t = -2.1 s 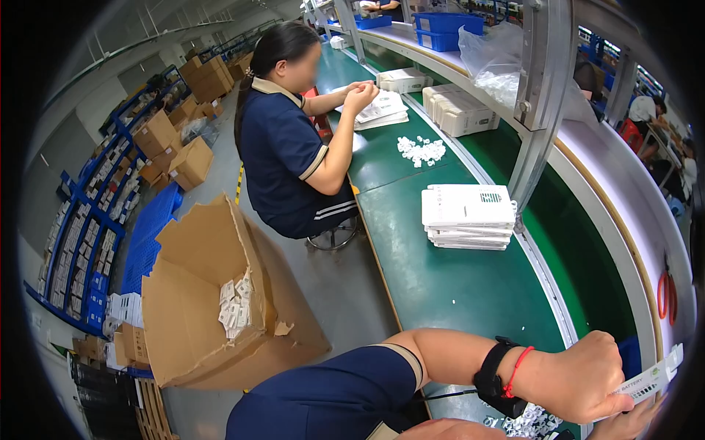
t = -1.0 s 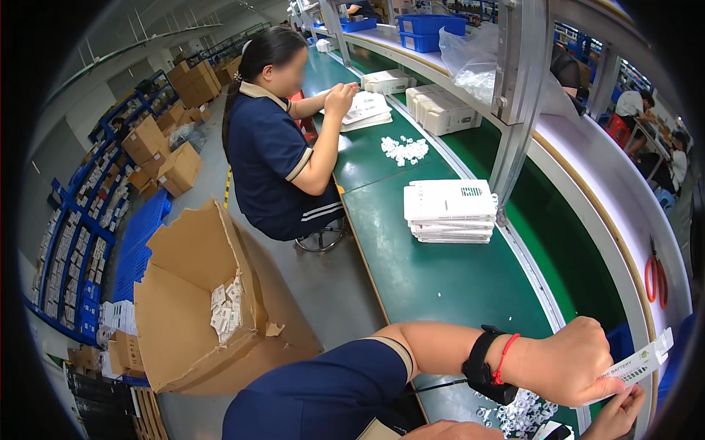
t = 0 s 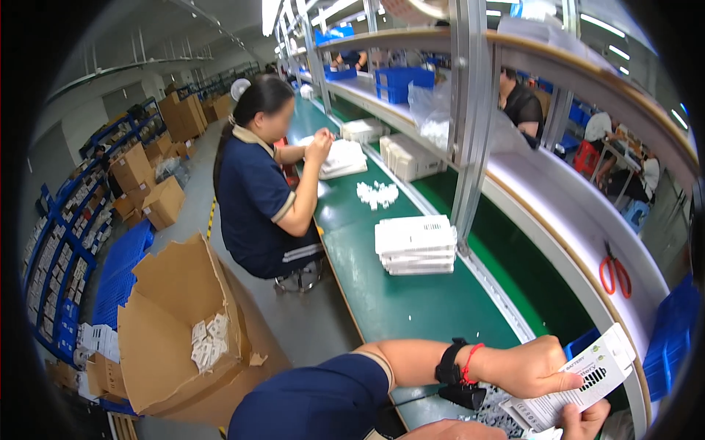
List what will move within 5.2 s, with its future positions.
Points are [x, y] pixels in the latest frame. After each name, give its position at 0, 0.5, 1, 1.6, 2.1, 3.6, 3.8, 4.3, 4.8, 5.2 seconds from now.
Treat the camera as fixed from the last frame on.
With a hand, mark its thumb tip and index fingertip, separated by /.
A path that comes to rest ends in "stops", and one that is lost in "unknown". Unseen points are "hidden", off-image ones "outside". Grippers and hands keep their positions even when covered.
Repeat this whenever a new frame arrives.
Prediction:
white battery packaging box: [577, 381] [582, 383] [581, 356] [569, 349] [556, 354] [574, 340] [573, 338] [550, 340] [426, 221] [422, 224]
left hand: [576, 384]/[545, 385] [566, 396]/[541, 390] [555, 386]/[596, 322] [547, 370]/[589, 324] [541, 380]/[600, 330] [552, 359]/[587, 306] [550, 359]/[583, 303] [524, 358]/[569, 303] [423, 251]/[426, 214] [333, 188]/[314, 177]
right hand: [569, 404]/[564, 412] [599, 406]/[595, 395] [578, 366]/[570, 367] [577, 369]/[597, 336] [576, 368]/[584, 361] [596, 363]/[596, 354] [588, 367]/[590, 356] [570, 379]/[583, 361] [589, 395]/[592, 388] [608, 435]/[613, 438]

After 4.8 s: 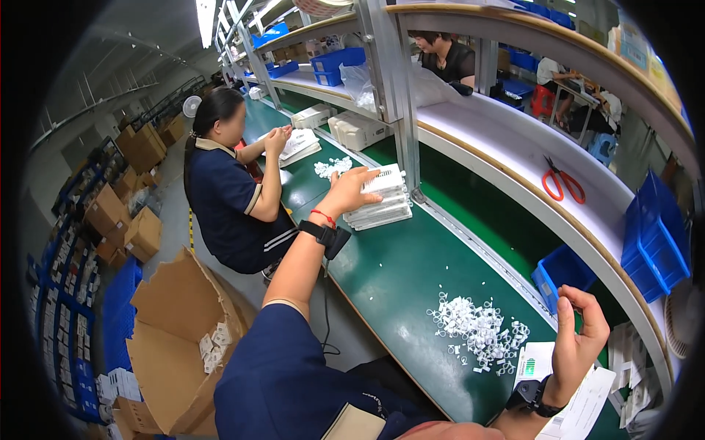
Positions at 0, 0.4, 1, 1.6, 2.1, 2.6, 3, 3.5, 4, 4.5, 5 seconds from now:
white battery packaging box: [535, 364] [535, 364] [533, 375] [571, 396] [572, 317] [541, 306] [541, 302] [540, 300] [536, 293] [537, 288] [513, 300]
small white plastic hook: hidden hidden hidden hidden [533, 277] [545, 296] [538, 296] [543, 292] [545, 292] [526, 282] [511, 257]
left hand: [381, 206]/[378, 174] [287, 168]/[269, 163] [483, 306]/[492, 302] [490, 308]/[490, 308] [526, 283]/[537, 278] [534, 296]/[540, 289] [536, 302]/[542, 292] [538, 297]/[549, 266] [483, 237]/[477, 205] [524, 291]/[532, 277] [518, 259]/[516, 256]
right hand: [563, 301]/[566, 293] [602, 342]/[609, 345] [531, 379]/[563, 363] [561, 382]/[587, 370] [616, 321]/[630, 298] [550, 305]/[551, 298] [548, 305]/[550, 302] [557, 303]/[557, 300] [552, 300]/[553, 297] [537, 291]/[540, 286] [525, 290]/[542, 257]

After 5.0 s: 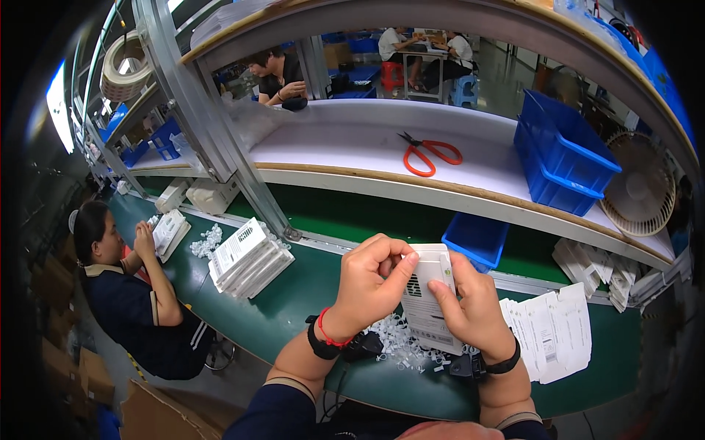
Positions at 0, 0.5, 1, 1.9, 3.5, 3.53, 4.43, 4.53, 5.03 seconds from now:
white battery packaging box: [430, 297] [420, 294] [427, 291] [423, 294] [415, 291] [421, 290] [429, 235] [423, 240] [440, 256]
small white plastic hook: [403, 258] hidden hidden [438, 254] [408, 253] [414, 250] [431, 201] [423, 211] [457, 235]
left hand: [412, 256]/[409, 255] [407, 255]/[406, 255] [421, 279]/[420, 275] [417, 277]/[403, 275] [376, 327]/[441, 245] [386, 322]/[438, 244] [445, 277]/[383, 196] [452, 287]/[382, 198] [448, 292]/[424, 212]
right hand: [436, 284]/[437, 243] [421, 290]/[421, 246] [438, 290]/[434, 274] [458, 277]/[452, 268] [425, 315]/[420, 293] [428, 319]/[423, 296] [426, 288]/[429, 288] [417, 289]/[422, 290] [479, 259]/[474, 213]

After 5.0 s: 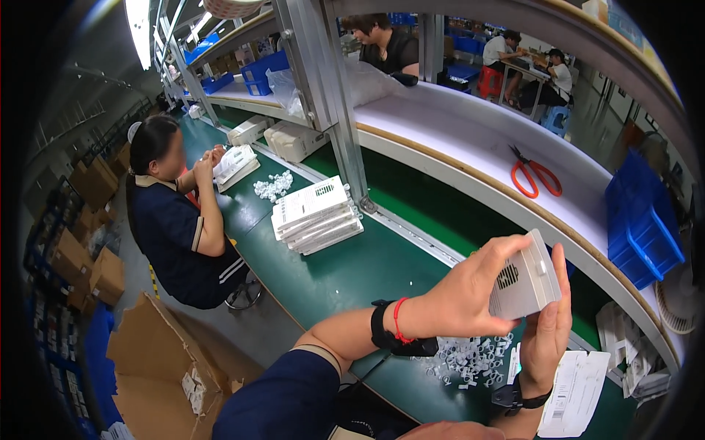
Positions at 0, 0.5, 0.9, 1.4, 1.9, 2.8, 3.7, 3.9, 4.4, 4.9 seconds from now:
white battery packaging box: [520, 282] [503, 278] [511, 282] [514, 274] [521, 262] [295, 197] [307, 194] [310, 194] [225, 245] hidden
stack of white battery boxes: [317, 218] [317, 218] [317, 218] [317, 218] [317, 218] [317, 218] [328, 215] [331, 213] [248, 255] [148, 397]
small white plastic hook: [542, 267] [545, 280] [547, 290] hidden hidden hidden hidden hidden hidden hidden
left hand: [511, 319]/[524, 234] [492, 307]/[523, 231] [492, 309]/[528, 246] [486, 308]/[517, 233] [491, 294]/[507, 216] [295, 214]/[280, 189] [292, 221]/[308, 224] [296, 219]/[312, 222] [221, 274]/[237, 266] [163, 384]/[168, 378]
right hand: [557, 298]/[561, 251] [525, 296]/[531, 259] [535, 285]/[542, 274] [541, 282]/[547, 263] [537, 281]/[555, 245] [529, 281]/[528, 259] [523, 288]/[519, 280] [522, 287]/[517, 281] [536, 289]/[528, 286] [533, 299]/[524, 295]

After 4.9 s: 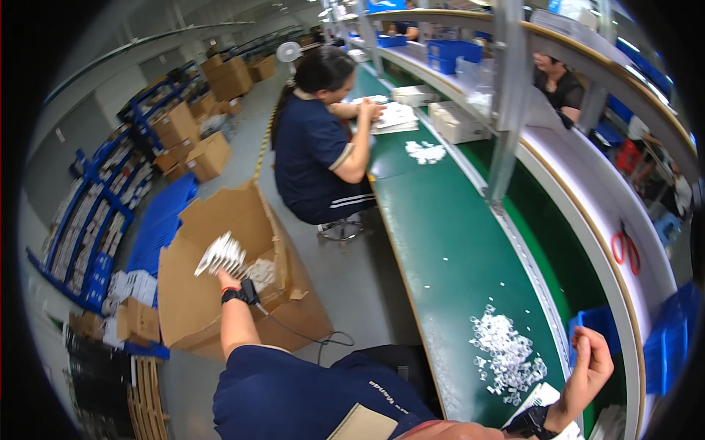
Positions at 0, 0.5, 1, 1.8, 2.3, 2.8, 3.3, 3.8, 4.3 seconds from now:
white battery packaging box: [540, 408] [540, 408] [540, 408] [540, 408] [541, 418] [579, 422] [587, 329] stops
small white plastic hook: hidden hidden hidden hidden hidden [528, 306] [570, 337] [573, 337] [575, 341]
left hand: [245, 255]/[252, 254] [435, 300]/[462, 263] [479, 366]/[526, 341] [473, 320]/[497, 278] [501, 322]/[518, 321] [525, 314]/[526, 308] [560, 333]/[565, 332] [568, 346]/[581, 338] [571, 345]/[576, 335]
right hand: [582, 341]/[578, 335] [575, 366]/[581, 358] [474, 384]/[527, 362] [511, 417]/[553, 416] [517, 420]/[559, 421] [574, 439]/[590, 434] [572, 345]/[579, 340] [575, 351]/[579, 347] [580, 352]/[581, 349]

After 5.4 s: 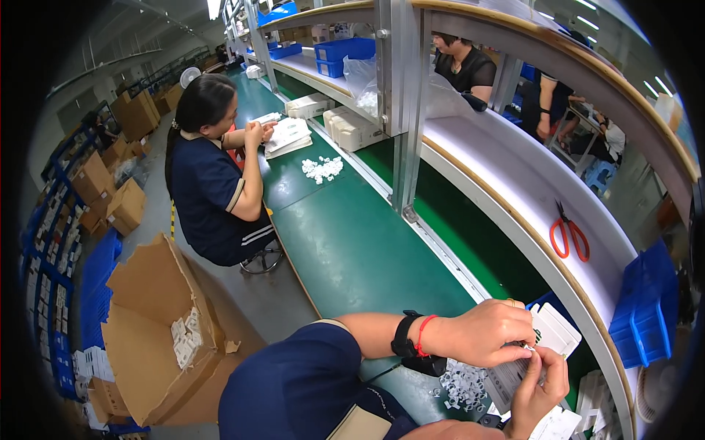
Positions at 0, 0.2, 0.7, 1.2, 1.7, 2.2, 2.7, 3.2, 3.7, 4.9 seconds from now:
white battery packaging box: [532, 352] [533, 353] [532, 351] [530, 353] [530, 351] [514, 349] [512, 356] [493, 359] [508, 378] [511, 327]
left hand: [525, 356]/[524, 346] [527, 356]/[525, 347] [526, 353]/[525, 344] [526, 355]/[523, 345] [522, 350]/[521, 341] [524, 321]/[524, 318] [524, 325]/[526, 322] [531, 326]/[529, 326] [523, 370]/[518, 364] [528, 310]/[513, 302]
right hand: [538, 355]/[539, 355] [538, 356]/[538, 356] [537, 355]/[538, 354] [533, 356]/[539, 350] [532, 355]/[532, 351] [524, 348]/[537, 327] [519, 352]/[532, 335] [515, 368]/[534, 338] [531, 385]/[547, 367] [512, 362]/[511, 351]

